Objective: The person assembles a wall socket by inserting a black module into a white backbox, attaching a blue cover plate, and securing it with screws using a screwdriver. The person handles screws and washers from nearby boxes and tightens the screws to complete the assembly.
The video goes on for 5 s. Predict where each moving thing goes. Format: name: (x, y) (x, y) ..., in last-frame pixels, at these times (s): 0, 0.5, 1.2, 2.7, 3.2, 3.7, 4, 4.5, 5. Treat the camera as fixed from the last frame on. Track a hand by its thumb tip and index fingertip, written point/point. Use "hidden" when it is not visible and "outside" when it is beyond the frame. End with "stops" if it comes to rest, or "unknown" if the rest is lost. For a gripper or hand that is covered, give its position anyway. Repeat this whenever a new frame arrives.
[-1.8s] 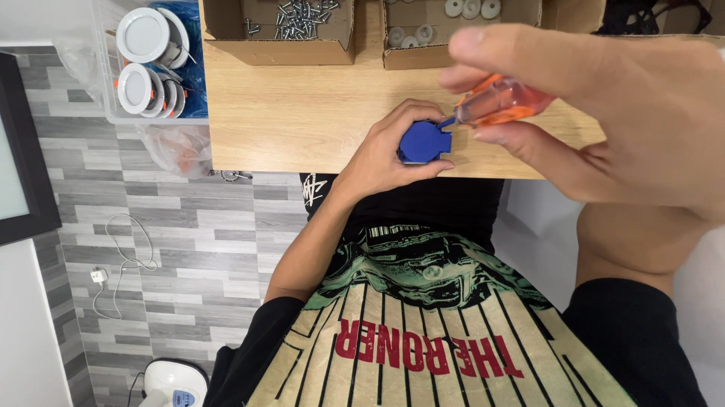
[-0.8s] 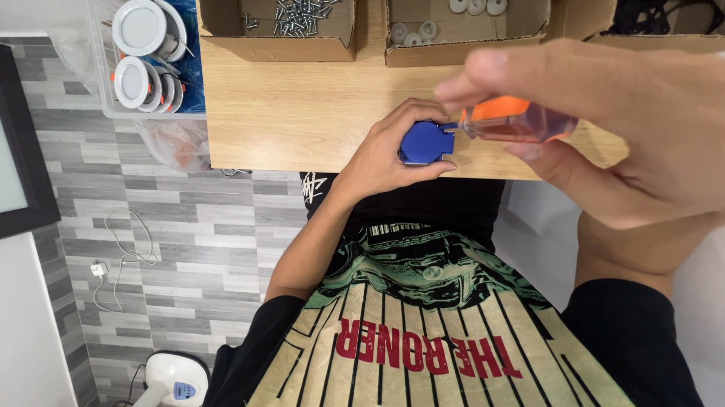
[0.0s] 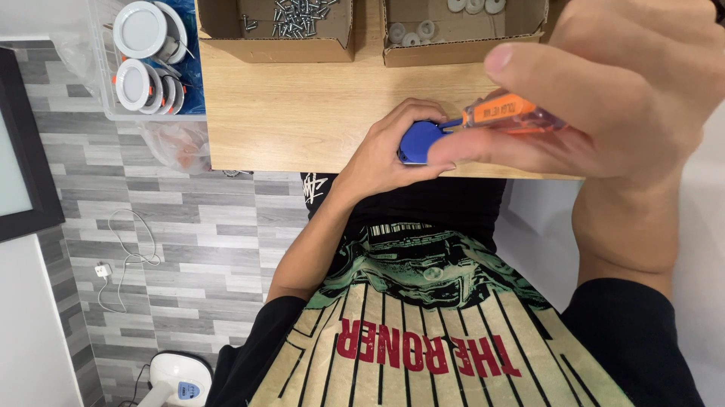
orange-handled screwdriver: (504, 112) (511, 108) (488, 111) (556, 63) outside outside outside (567, 97) (564, 150)
small silver screw: hidden hidden hidden hidden hidden hidden hidden (343, 39) (386, 126)
left hand: (451, 170)/(445, 121) (454, 171)/(445, 120) (454, 169)/(445, 121) (455, 164)/(445, 116) (455, 163)/(444, 114) (455, 164)/(445, 116) (454, 163)/(444, 114) (404, 131)/(386, 89) (397, 133)/(382, 116)
right hand: (438, 155)/(502, 66) (476, 154)/(484, 83) (441, 153)/(481, 59) (545, 76)/(550, 23) outside outside outside (599, 115)/(620, 74) (603, 162)/(654, 149)

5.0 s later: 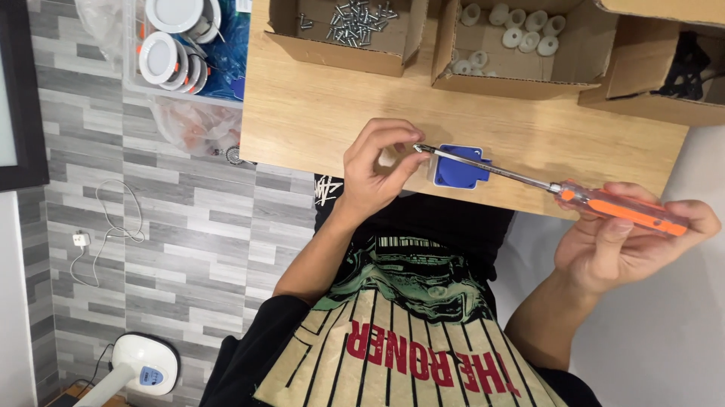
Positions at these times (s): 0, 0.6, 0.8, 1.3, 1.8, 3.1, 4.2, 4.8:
orange-handled screwdriver: (583, 198) (583, 199) (583, 201) (574, 205) (612, 226) (603, 202) (606, 211) (598, 208)
small silver screw: (417, 148) (415, 146) (413, 145) (410, 143) (427, 175) (481, 176) stops
left hand: (428, 157)/(417, 138) (415, 151)/(415, 141) (414, 150)/(413, 140) (409, 146)/(408, 138) (421, 175)/(429, 162) (455, 182)/(470, 151) stops
right hand: (621, 216)/(669, 211) (620, 219)/(666, 212) (622, 219)/(669, 215) (604, 227)/(658, 228) (645, 245)/(688, 227) (600, 245)/(633, 149) (655, 230)/(616, 162) (537, 222)/(649, 167)

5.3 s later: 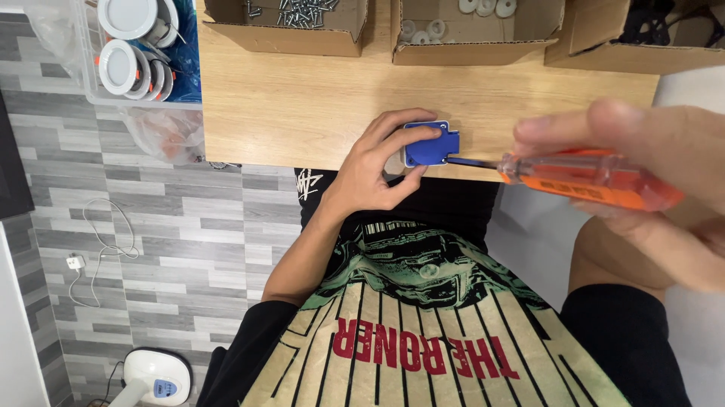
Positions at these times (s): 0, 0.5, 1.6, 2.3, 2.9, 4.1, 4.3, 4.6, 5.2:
orange-handled screwdriver: (555, 176) (546, 177) (545, 180) (538, 188) (534, 180) (519, 190) (519, 187) (539, 185) (531, 189)
right hand: (564, 208)/(574, 122) (505, 209)/(564, 138) (516, 200)/(541, 160) (568, 206)/(515, 183) (507, 223)/(539, 148) (489, 221)/(519, 170) (532, 198)/(526, 179) (500, 223)/(523, 149) (506, 223)/(523, 153)

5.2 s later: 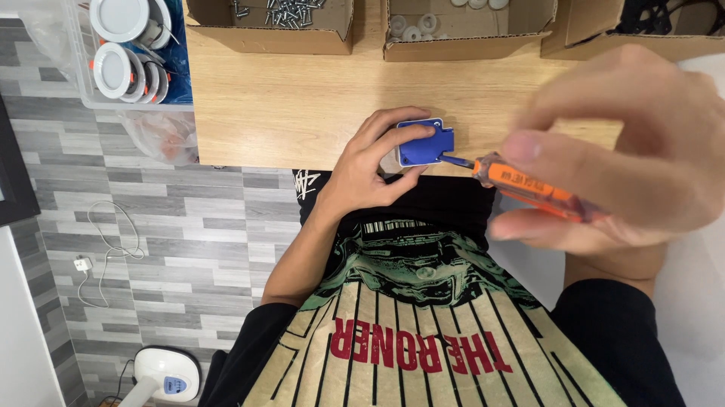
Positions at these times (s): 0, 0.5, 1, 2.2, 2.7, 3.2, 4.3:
orange-handled screwdriver: (521, 183) (517, 177) (514, 175) (508, 184) (518, 177) (532, 158) outside
small silver screw: (439, 157) (440, 155) (438, 156) (442, 151) (442, 145) (439, 139) (422, 176)
left hand: (425, 164)/(430, 130) (426, 163)/(431, 127) (425, 162)/(430, 127) (431, 161)/(429, 123) (436, 159)/(428, 122) (440, 156)/(425, 117) (442, 148)/(430, 108)
right hand: (498, 219)/(511, 147) (498, 204)/(513, 146) (442, 211)/(521, 140) (503, 200)/(494, 150) (504, 239)/(527, 153) (508, 208)/(527, 136) outside

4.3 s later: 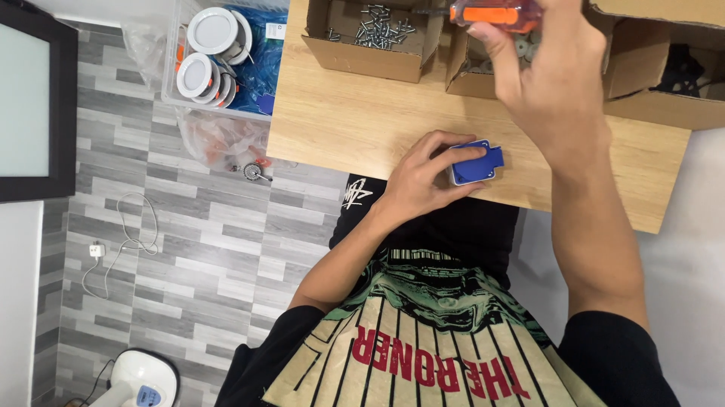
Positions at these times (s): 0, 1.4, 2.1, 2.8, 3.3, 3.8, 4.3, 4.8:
orange-handled screwdriver: (481, 12) (648, 144) (617, 191) (603, 198) (596, 198) (637, 207) (659, 214) (645, 206)
wall socket with blue cover: (473, 163) (469, 209) (469, 209) (469, 209) (469, 209) (469, 209) (478, 199) (471, 193)
small silver screw: hidden (436, 77) (432, 124) (433, 139) (432, 141) (450, 175) (490, 202) (495, 201)
left hand: (484, 187)/(482, 150) (415, 89)/(411, 58) (429, 127)/(431, 115) (430, 140)/(431, 131) (430, 143)/(433, 133) (444, 178)/(448, 168) (450, 200)/(478, 184) (467, 206)/(465, 163)
right hand: (480, 20)/outside (719, 173)/outside (673, 234)/outside (659, 237)/(714, 219) (645, 233)/(684, 225) (705, 229)/(720, 177) outside/(696, 171) (687, 227)/outside

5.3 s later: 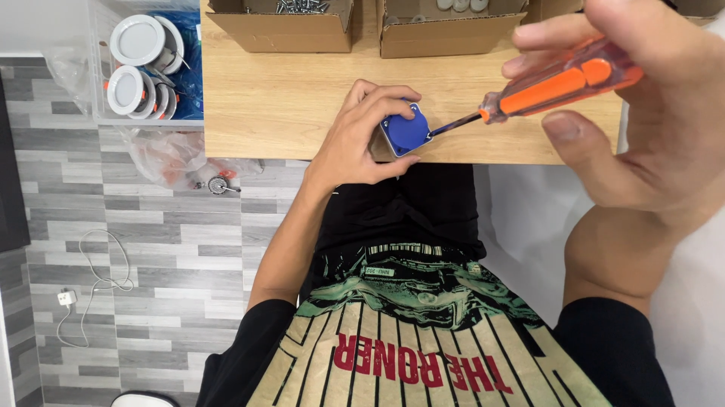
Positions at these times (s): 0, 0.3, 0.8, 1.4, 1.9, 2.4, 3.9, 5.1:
orange-handled screwdriver: (535, 93) (535, 76) (539, 85) (529, 87) (529, 100) (535, 93) (533, 65) (525, 75)
right hand: (547, 107)/(591, 0) (492, 92)/(580, 10) (471, 119)/(554, 21) (486, 117)/(513, 47) (447, 99)/(559, 28) (538, 114)/(544, 5) (478, 78)/(592, 5) (466, 65)/(534, 22)

